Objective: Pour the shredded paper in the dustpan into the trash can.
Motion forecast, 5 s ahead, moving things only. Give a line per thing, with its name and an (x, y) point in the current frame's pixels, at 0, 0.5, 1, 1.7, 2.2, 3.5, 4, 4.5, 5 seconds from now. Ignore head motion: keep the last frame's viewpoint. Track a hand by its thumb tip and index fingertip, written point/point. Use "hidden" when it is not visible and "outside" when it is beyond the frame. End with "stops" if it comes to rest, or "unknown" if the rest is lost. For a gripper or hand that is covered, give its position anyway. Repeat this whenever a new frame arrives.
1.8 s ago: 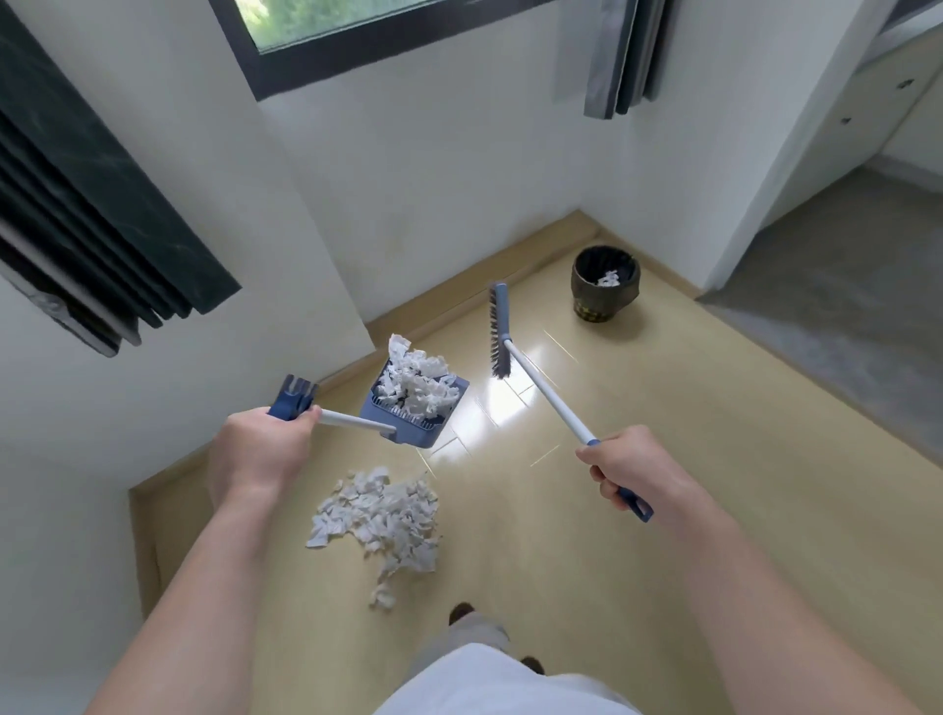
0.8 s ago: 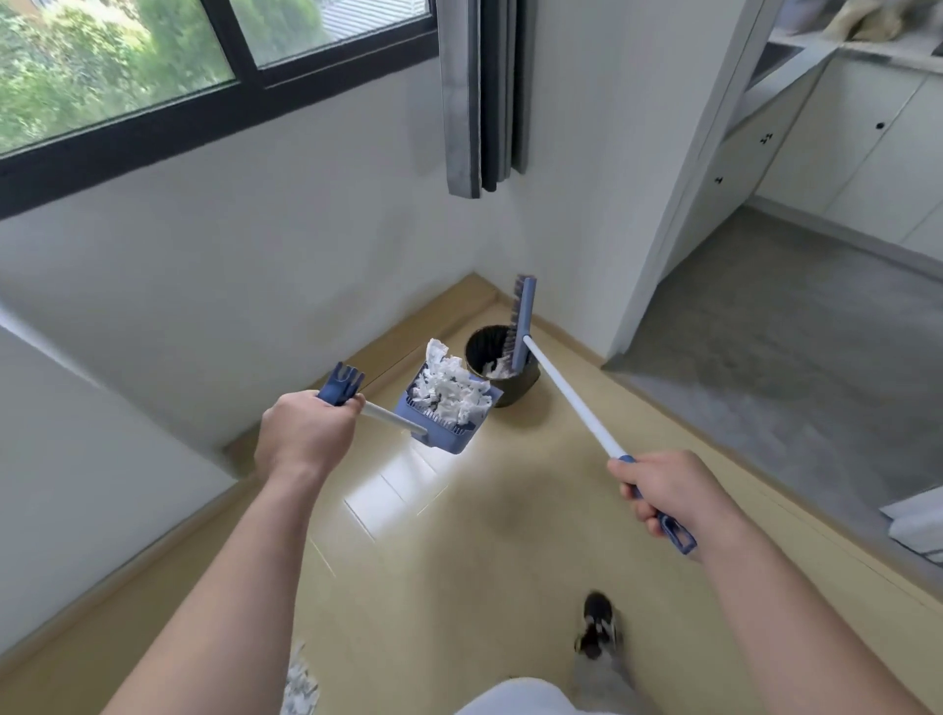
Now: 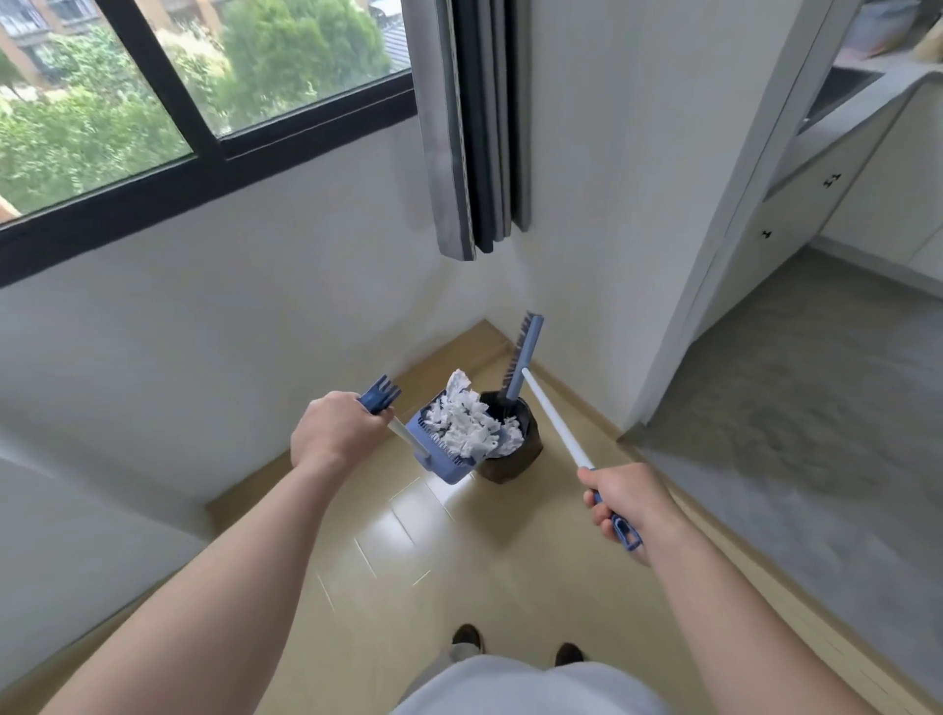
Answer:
blue long-handled dustpan: (439, 454) (435, 425) (438, 422) (428, 410) (429, 411) (429, 405) (426, 407) stops
bunch of white shredded paper: (464, 422) (468, 400) (467, 407) (453, 395) (459, 398) (463, 395) (460, 399) (461, 402) (460, 406)
left hand: (387, 406)/(371, 428) (408, 383)/(389, 400) (400, 379)/(382, 393) (405, 368)/(385, 382) (406, 365)/(386, 379) (402, 360)/(382, 373) stops
right hand: (579, 475)/(582, 492) (570, 450)/(571, 466) (572, 447)/(573, 464) (564, 456)/(565, 473) (565, 453)/(566, 471) (562, 453)/(563, 470) (560, 455)/(560, 471) stops

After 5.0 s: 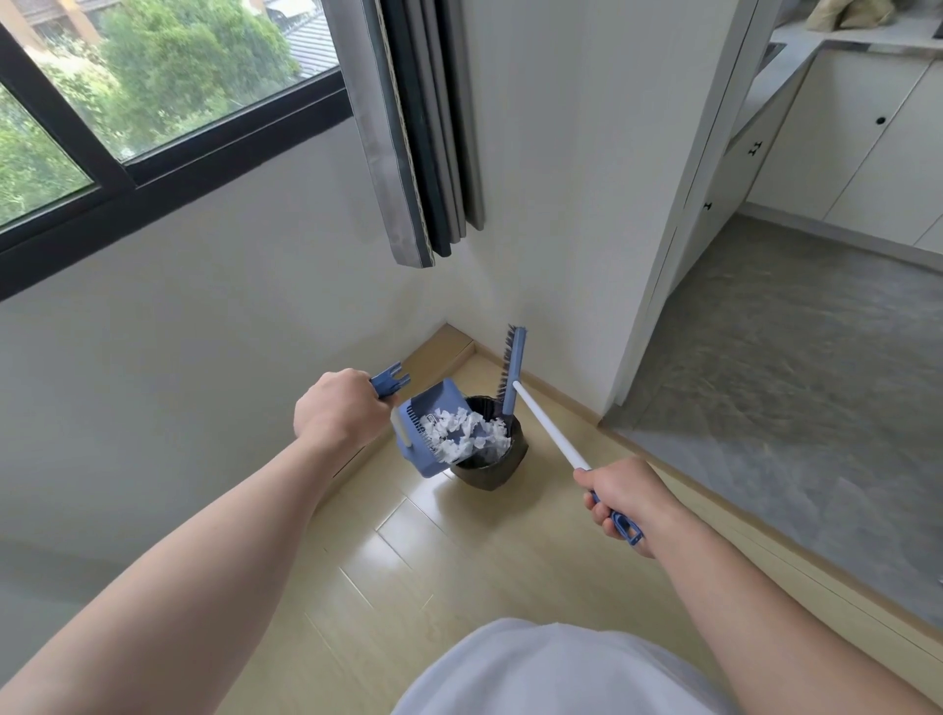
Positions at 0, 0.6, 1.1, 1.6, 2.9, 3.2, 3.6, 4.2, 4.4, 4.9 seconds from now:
blue long-handled dustpan: (420, 442) (422, 442) (425, 438) (427, 434) (433, 421) (438, 418) (439, 416) (445, 403) (449, 405) (441, 412)
bunch of white shredded paper: (463, 435) (464, 441) (467, 440) (468, 436) (474, 429) (487, 427) (488, 442) stops
left hand: (386, 392)/(366, 412) (388, 390)/(370, 407) (397, 388)/(379, 399) (404, 381)/(383, 395) (419, 372)/(398, 384) (421, 369)/(399, 383) (418, 371)/(396, 382) (422, 385)/(412, 394) (425, 384)/(417, 393) (383, 400)/(364, 429)

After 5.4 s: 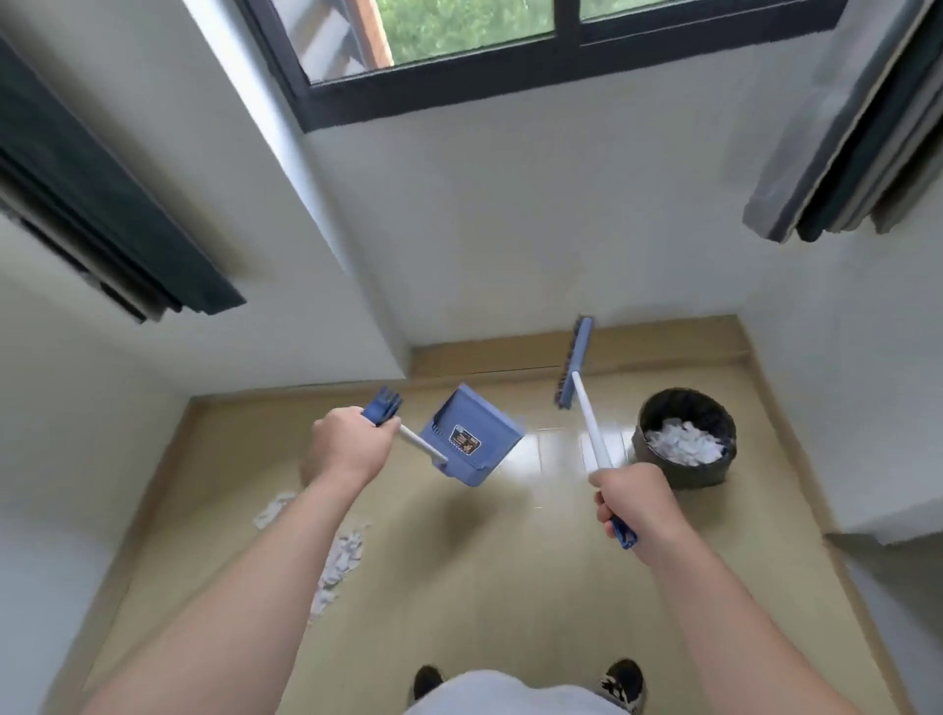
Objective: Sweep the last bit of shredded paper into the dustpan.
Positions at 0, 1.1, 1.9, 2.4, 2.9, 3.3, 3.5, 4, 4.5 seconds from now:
blue long-handled dustpan: (466, 439) (15, 687) outside outside outside outside outside stops
blue broom with white handle: (588, 413) (196, 518) (157, 553) (78, 643) outside outside outside outside outside
bunch of white shredded paper: (336, 568) (336, 568) (336, 568) (58, 605) outside outside outside outside outside
left hand: (394, 418)/(379, 441) outside outside outside outside outside outside outside outside
right hand: (600, 491)/(599, 488) (212, 546)/(211, 549) (153, 594)/(157, 596) (65, 706)/(77, 712) outside outside outside outside outside

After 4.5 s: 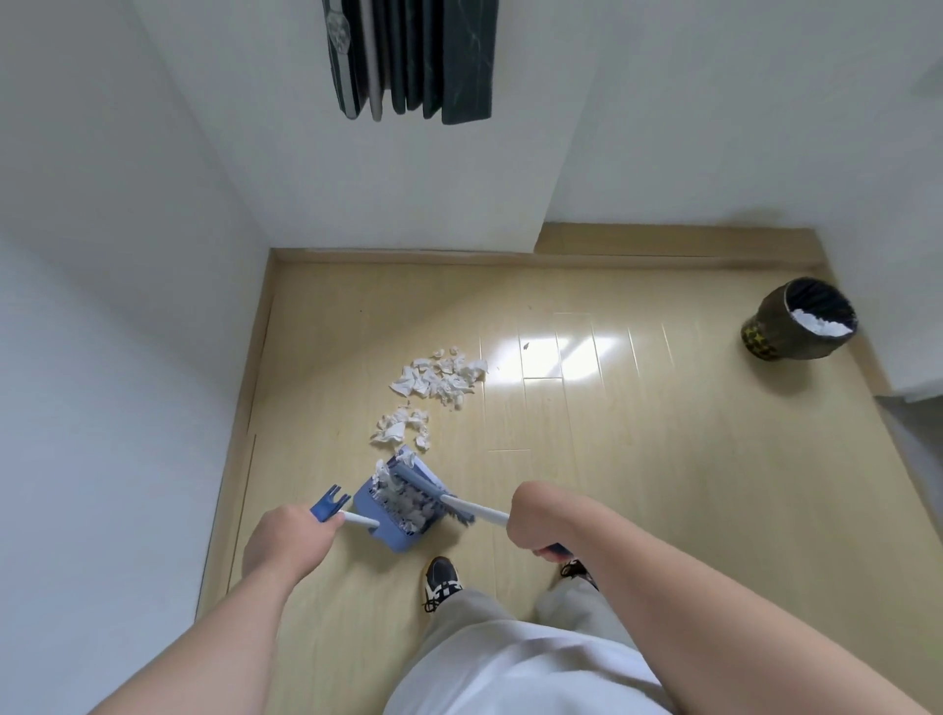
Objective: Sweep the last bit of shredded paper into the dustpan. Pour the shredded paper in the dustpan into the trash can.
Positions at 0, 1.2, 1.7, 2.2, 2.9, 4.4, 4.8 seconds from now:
blue long-handled dustpan: (389, 517) (591, 384) (813, 344) outside outside outside outside
blue broom with white handle: (463, 506) (723, 373) outside outside outside outside outside
bunch of white shredded paper: (405, 494) (496, 349) (614, 310) (701, 310) (781, 285) (840, 295) (845, 293)
left hand: (339, 513)/(313, 547) (534, 337)/(518, 366) (773, 250)/(750, 266) outside/(921, 244) outside outside outside
right hand: (535, 529)/(536, 532) (765, 460)/(750, 462) outside outside outside outside outside

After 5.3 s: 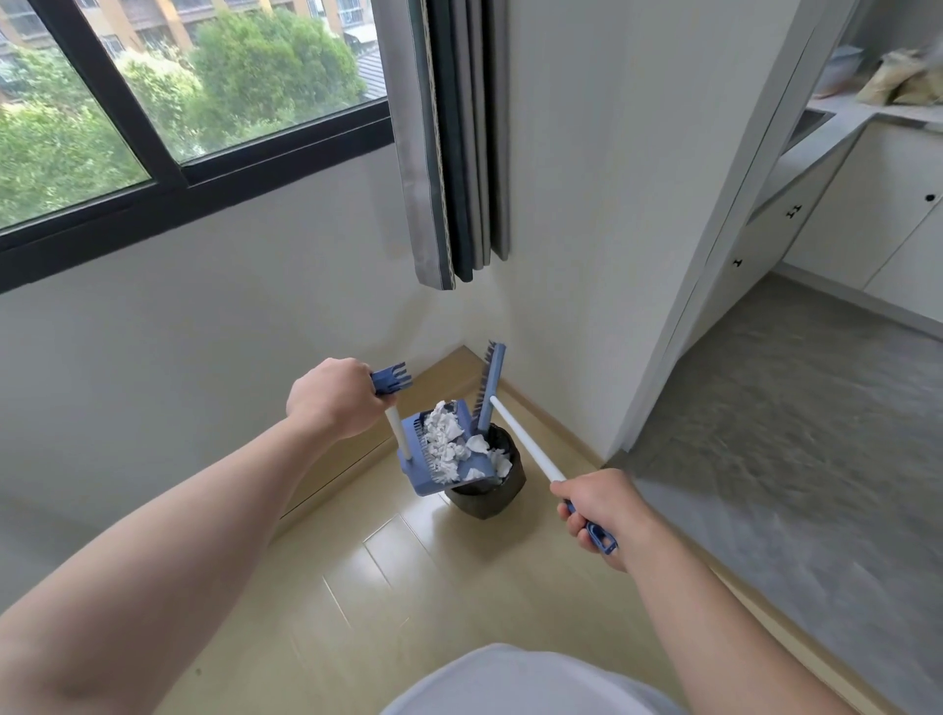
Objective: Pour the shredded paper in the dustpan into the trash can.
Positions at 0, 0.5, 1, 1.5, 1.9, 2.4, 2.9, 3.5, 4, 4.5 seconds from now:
blue long-handled dustpan: (429, 461) (429, 460) (431, 462) (426, 459) (427, 456) (428, 455) (431, 453) (432, 451) (429, 444) (435, 443)
blue broom with white handle: (523, 433) (536, 442) (539, 444) (537, 440) (536, 438) (541, 440) stops
bunch of white shredded paper: (446, 442) (447, 446) (455, 451) (454, 453) (460, 453) stops
left hand: (389, 392)/(367, 399) (408, 406)/(383, 418) (410, 412)/(390, 419) (406, 408)/(384, 415) (408, 405)/(383, 414) (412, 405)/(388, 412) (416, 402)/(391, 412) (412, 398)/(391, 407) (416, 395)/(395, 406) (421, 396)/(397, 405)

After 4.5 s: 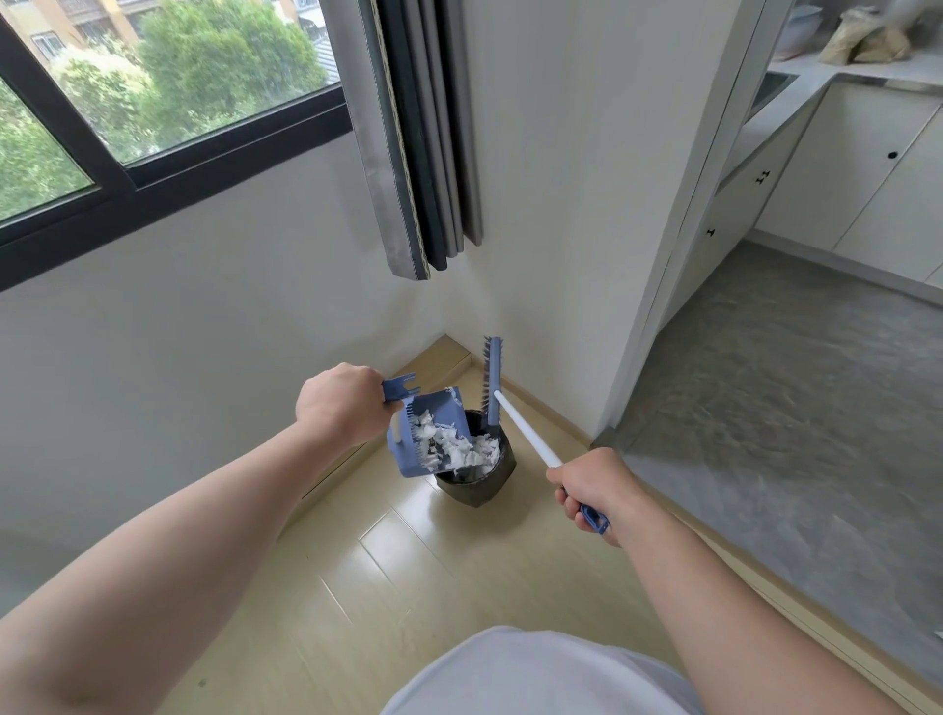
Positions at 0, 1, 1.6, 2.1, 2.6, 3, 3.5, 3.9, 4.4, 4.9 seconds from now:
blue long-handled dustpan: (414, 439) (411, 430) (417, 428) (417, 431) (422, 432) (428, 431) (432, 429) (432, 429) (428, 423) (434, 431)
bunch of white shredded paper: (446, 448) (435, 437) (437, 435) (438, 445) (441, 454) (438, 448) (443, 446) (451, 448) (476, 452) (494, 456)
left hand: (397, 392)/(372, 404) (393, 384)/(370, 396) (395, 391)/(378, 401) (397, 393)/(379, 400) (405, 393)/(381, 399) (411, 392)/(387, 398) (418, 393)/(397, 396) (417, 391)/(395, 394) (414, 387)/(393, 391) (421, 392)/(395, 393)

